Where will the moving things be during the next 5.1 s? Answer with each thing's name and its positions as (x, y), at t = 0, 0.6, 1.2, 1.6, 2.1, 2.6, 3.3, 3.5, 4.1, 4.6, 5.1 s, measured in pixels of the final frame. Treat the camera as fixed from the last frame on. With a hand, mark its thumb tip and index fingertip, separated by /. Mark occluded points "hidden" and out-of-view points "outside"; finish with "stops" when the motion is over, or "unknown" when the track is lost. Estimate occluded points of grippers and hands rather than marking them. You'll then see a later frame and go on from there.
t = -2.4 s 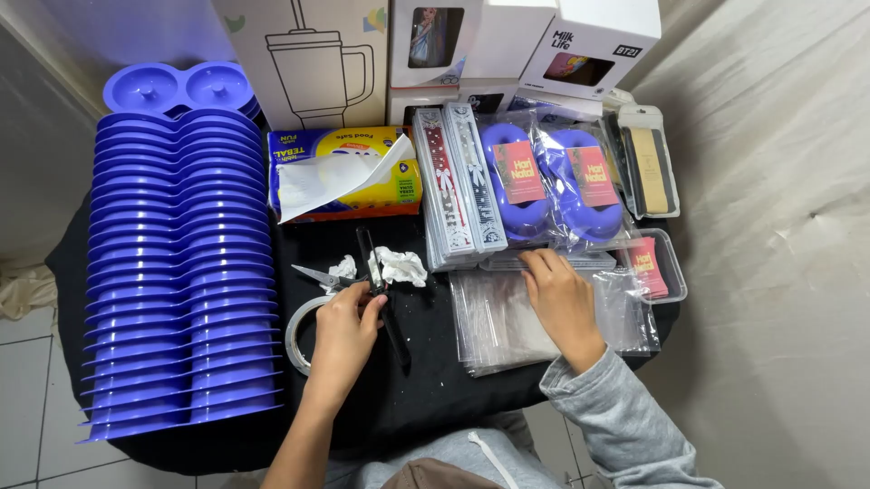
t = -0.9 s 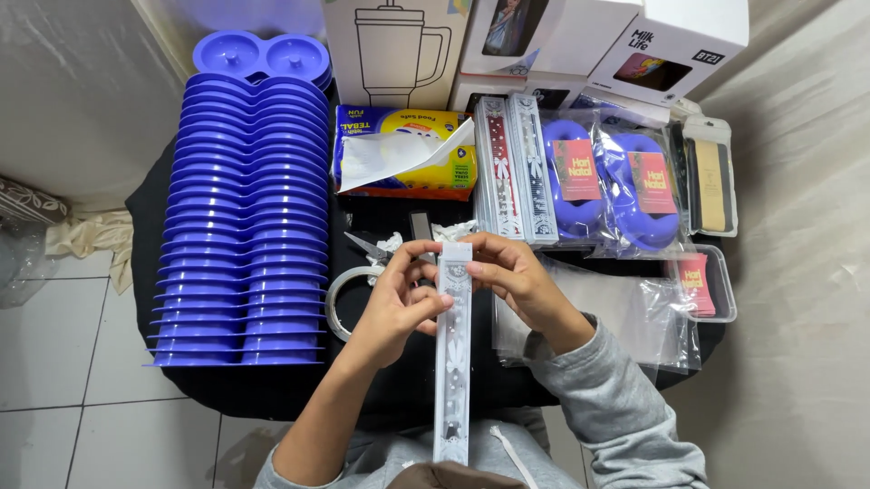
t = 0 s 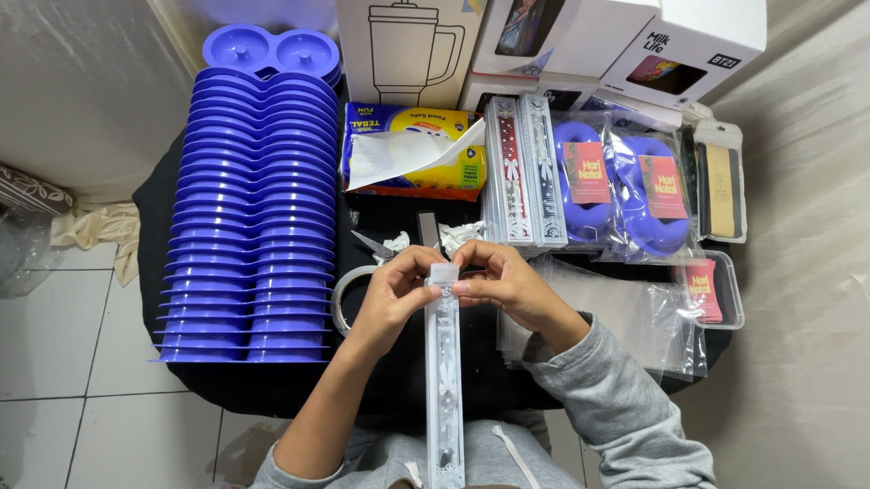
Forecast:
black folding comb with mirror: (431, 238) (431, 238) (431, 238) (431, 238) (431, 238) (431, 238) (431, 238) (431, 238) (436, 274) (430, 272) (471, 262)
left hand: (442, 287)/(442, 276) (425, 291)/(410, 288) (426, 295)/(410, 293) (424, 309)/(434, 294) (429, 306)/(436, 304) (441, 312)/(446, 300) (421, 303)/(414, 303) (414, 299)/(405, 305) (408, 305)/(394, 309) (407, 306)/(395, 309) (424, 302)/(416, 305)
right hand: (451, 285)/(452, 272) (433, 299)/(427, 281) (432, 294)/(428, 286) (436, 283)/(430, 279) (438, 279)/(437, 282) (444, 276)/(441, 274) (434, 293)/(429, 284) (434, 300)/(431, 285) (439, 287)/(435, 273) (445, 298)/(447, 252) (494, 274)/(487, 252)

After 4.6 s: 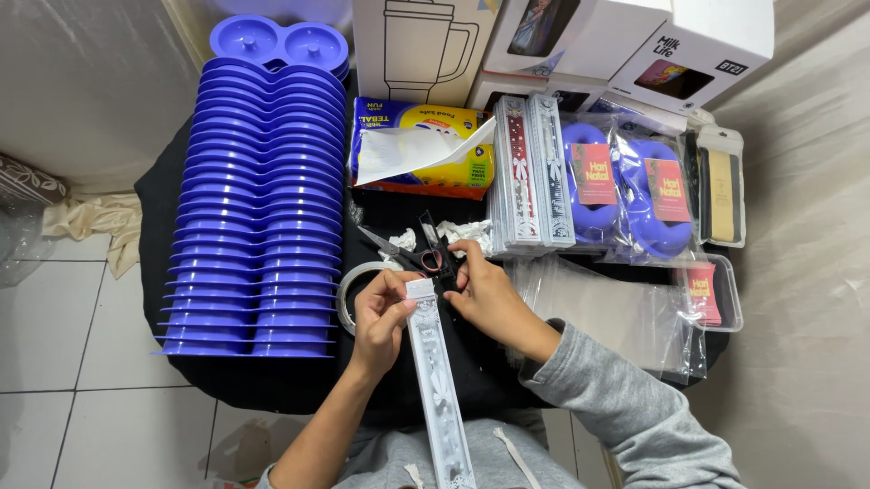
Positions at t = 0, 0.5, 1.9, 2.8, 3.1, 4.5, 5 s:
long narrow white patterned gift box: (438, 386) (446, 388) (460, 388) (457, 382) (455, 381) (455, 389) (455, 390)
black folding comb with mirror: (443, 268) (496, 254) (504, 223) (459, 247) (452, 258) (453, 293) (455, 340)
left hand: (414, 302)/(401, 305) (432, 299)/(423, 301) (452, 300)/(449, 295) (449, 300)/(439, 290) (444, 299)/(435, 288) stops
right hand: (450, 296)/(453, 250) (502, 272)/(495, 250) (509, 207)/(498, 219) (446, 234)/(442, 238) (435, 233)/(427, 210) (465, 249)/(452, 228) (458, 273)/(454, 268)

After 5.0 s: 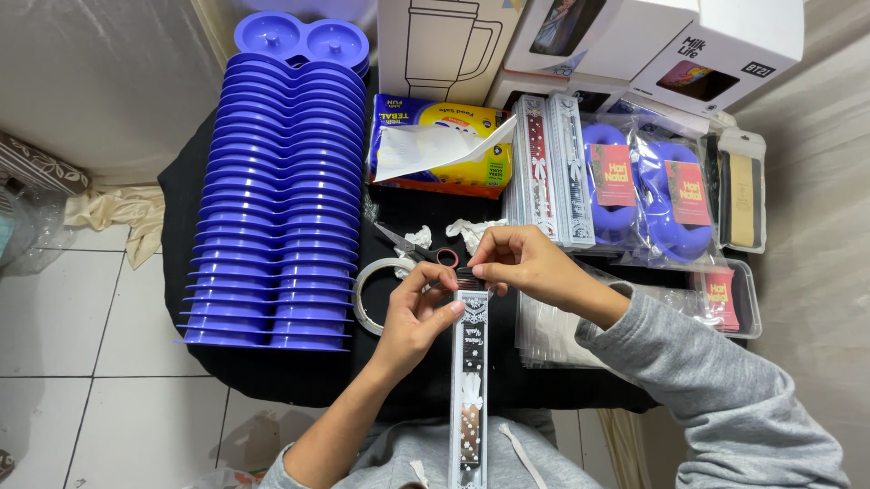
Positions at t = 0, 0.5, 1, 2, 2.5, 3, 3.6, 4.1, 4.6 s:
black folding comb with mirror: (472, 340) (474, 301) (474, 292) hidden hidden hidden hidden hidden hidden
left hand: (460, 299)/(447, 288) (466, 301)/(453, 289) (468, 304)/(456, 291) (466, 302)/(462, 274) (465, 303)/(438, 276) (468, 312)/(456, 282) (465, 302)/(455, 279) (458, 294)/(456, 289) (458, 293)/(454, 278)
right hand: (475, 273)/(471, 268) (487, 225)/(479, 213) (491, 216)/(479, 200) (483, 247)/(471, 269) (467, 282)/(482, 300) (466, 272)/(460, 277) (481, 291)/(481, 256) (482, 289)/(483, 261) (484, 283)/(489, 261)

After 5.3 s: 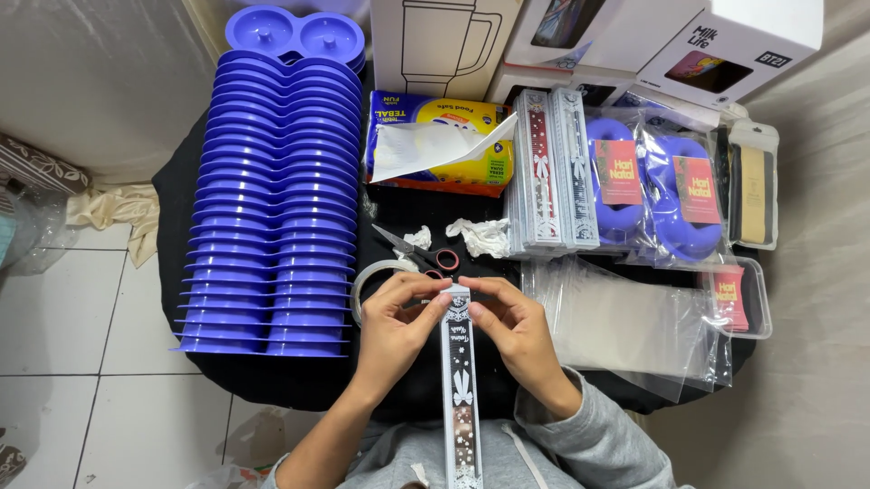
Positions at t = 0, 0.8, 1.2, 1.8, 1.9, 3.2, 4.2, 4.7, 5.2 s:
long narrow white patterned gift box: (461, 388) (491, 308) (498, 273) (503, 260) (503, 253) (474, 263) stops
roll of white tape: (387, 297) (387, 297) (387, 297) (387, 297) (387, 297) (459, 262) (477, 261) stops
left hand: (450, 296)/(449, 280) (444, 312)/(435, 291) (440, 322)/(438, 301) (481, 391)/(496, 399) (466, 365)/(481, 367) (460, 311)/(459, 278) (427, 283)/(442, 250) (449, 293)/(461, 263) (436, 294)/(450, 267)
right hand: (468, 305)/(460, 279) (496, 316)/(481, 242) (508, 275)/(502, 222) (508, 265)/(515, 208) (498, 272)/(513, 205) (470, 300)/(478, 242) (512, 251)/(528, 214) (499, 265)/(490, 261) (509, 250)/(508, 221)

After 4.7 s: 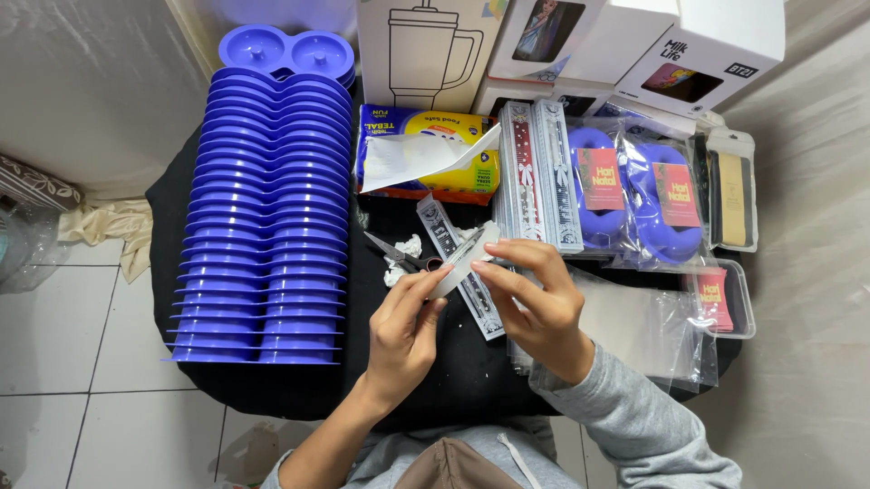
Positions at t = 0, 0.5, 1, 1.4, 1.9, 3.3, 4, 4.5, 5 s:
roll of white tape: (464, 261) (462, 267) (458, 273) (447, 262) (450, 282) (453, 292) (486, 260) (467, 259) (485, 275)
left hand: (437, 297)/(448, 268) (424, 299)/(437, 272) (418, 292)/(423, 255) (431, 275)/(397, 225) (418, 261)/(414, 243) (423, 274)/(427, 254) (447, 290)/(457, 275) (468, 314)/(461, 296) (471, 326)/(487, 280)
right hand: (484, 269)/(475, 265) (493, 254)/(491, 226) (487, 255)/(495, 217) (483, 274)/(479, 246) (495, 277)/(482, 263) (475, 295)/(460, 288) (522, 243)/(534, 223) (484, 290)/(469, 277) (496, 302)/(493, 249)

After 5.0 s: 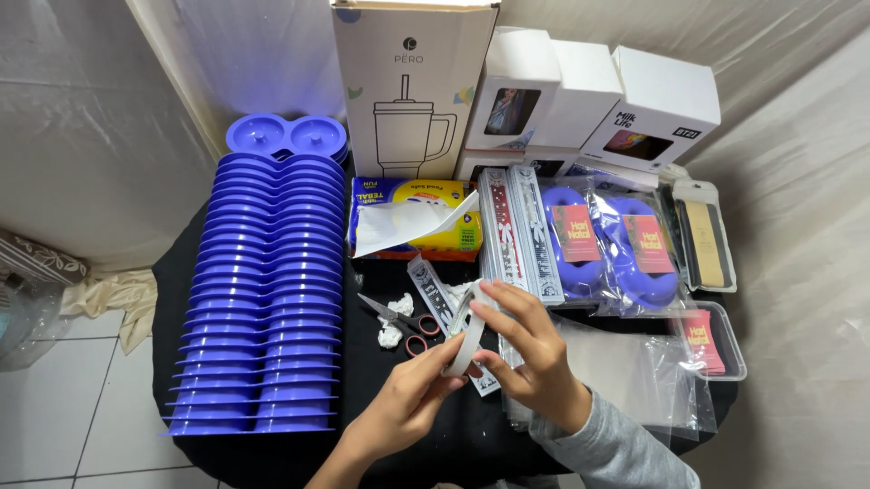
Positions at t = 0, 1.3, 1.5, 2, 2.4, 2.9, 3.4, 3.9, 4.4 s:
roll of white tape: (468, 330) (471, 332) (462, 337) (455, 357) (459, 372) (461, 374) (462, 375) (461, 371) (454, 339)
left hand: (459, 380)/(471, 334) (464, 364)/(472, 347) (447, 360)/(460, 349) (458, 365)/(447, 351) (463, 380)/(452, 368) (466, 380)/(455, 369) (467, 381)/(455, 370) (468, 378)/(453, 368) (459, 346)/(453, 336)
right hand: (479, 355)/(474, 305) (473, 349)/(472, 320) (482, 351)/(471, 335) (487, 361)/(479, 355) (494, 373)/(487, 375) (494, 378)/(490, 379) (499, 379)/(488, 380) (490, 378)/(482, 370) (497, 342)/(483, 333)

